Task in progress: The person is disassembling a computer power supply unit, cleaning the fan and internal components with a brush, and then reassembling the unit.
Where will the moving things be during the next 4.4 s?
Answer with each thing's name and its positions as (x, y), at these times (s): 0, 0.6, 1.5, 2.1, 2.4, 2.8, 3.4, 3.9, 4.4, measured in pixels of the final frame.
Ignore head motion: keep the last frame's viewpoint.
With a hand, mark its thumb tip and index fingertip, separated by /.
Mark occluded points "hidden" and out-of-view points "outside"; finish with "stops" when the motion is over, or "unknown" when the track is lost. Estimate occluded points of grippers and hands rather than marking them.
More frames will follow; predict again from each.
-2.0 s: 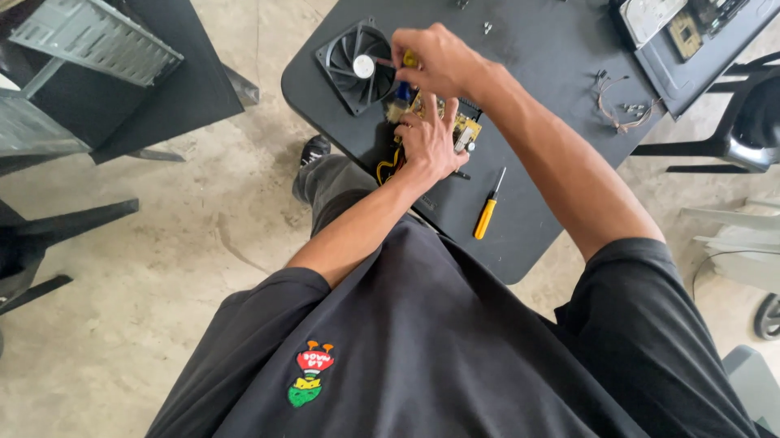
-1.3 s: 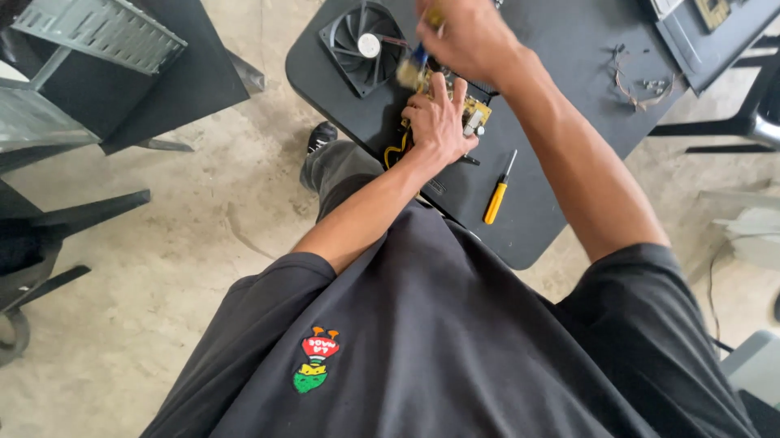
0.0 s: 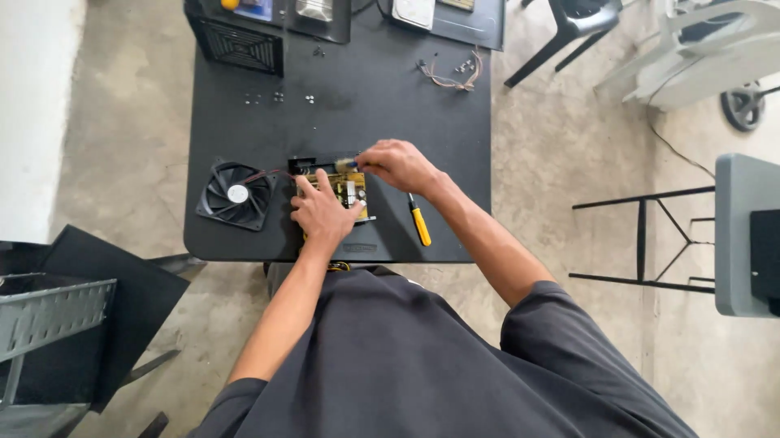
small brush with yellow and blue handle: (361, 163) (354, 158) (361, 166) (355, 166) (362, 170) (360, 164) (363, 170) (381, 179) (430, 192)
left hand: (355, 203)/(316, 173) (354, 204)/(319, 172) (351, 210)/(319, 174) (351, 211)/(319, 173) (349, 214)/(319, 176) (357, 209)/(321, 170) (359, 209)/(321, 169) (358, 209)/(319, 166) (321, 199)/(302, 178)
right hand: (360, 164)/(357, 165) (351, 161)/(351, 158) (353, 161)/(357, 160) (355, 163)/(356, 161) (356, 168)/(359, 165) (360, 163)/(357, 161) (361, 168)/(362, 167) (378, 173)/(377, 173) (443, 158)/(448, 145)

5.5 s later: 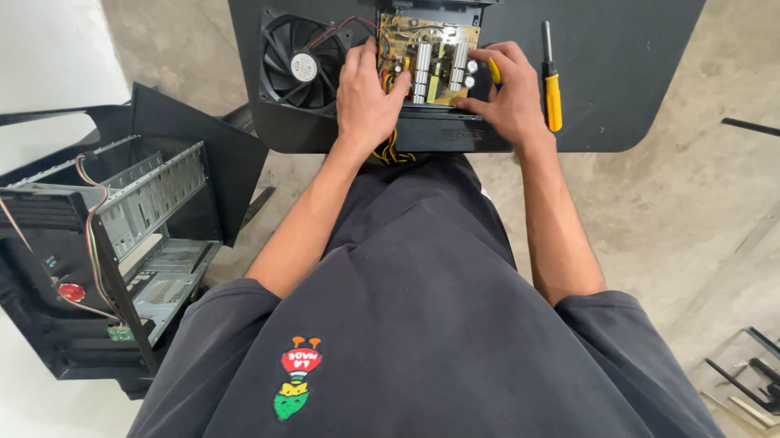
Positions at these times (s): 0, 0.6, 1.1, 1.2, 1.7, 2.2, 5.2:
small brush with yellow and blue handle: (494, 69) (486, 71) (486, 72) (485, 71) (486, 71) (487, 70) (524, 54)
left hand: (405, 71)/(370, 38) (406, 75)/(373, 39) (408, 74)/(373, 37) (408, 74)/(374, 37) (410, 76)/(380, 50) (410, 78)/(383, 43) (399, 16)/(393, 12)
right hand: (456, 99)/(469, 57) (465, 82)/(469, 50) (465, 81)/(470, 50) (466, 81)/(470, 50) (468, 81)/(471, 51) (468, 78)/(470, 49) (505, 44)/(508, 57)

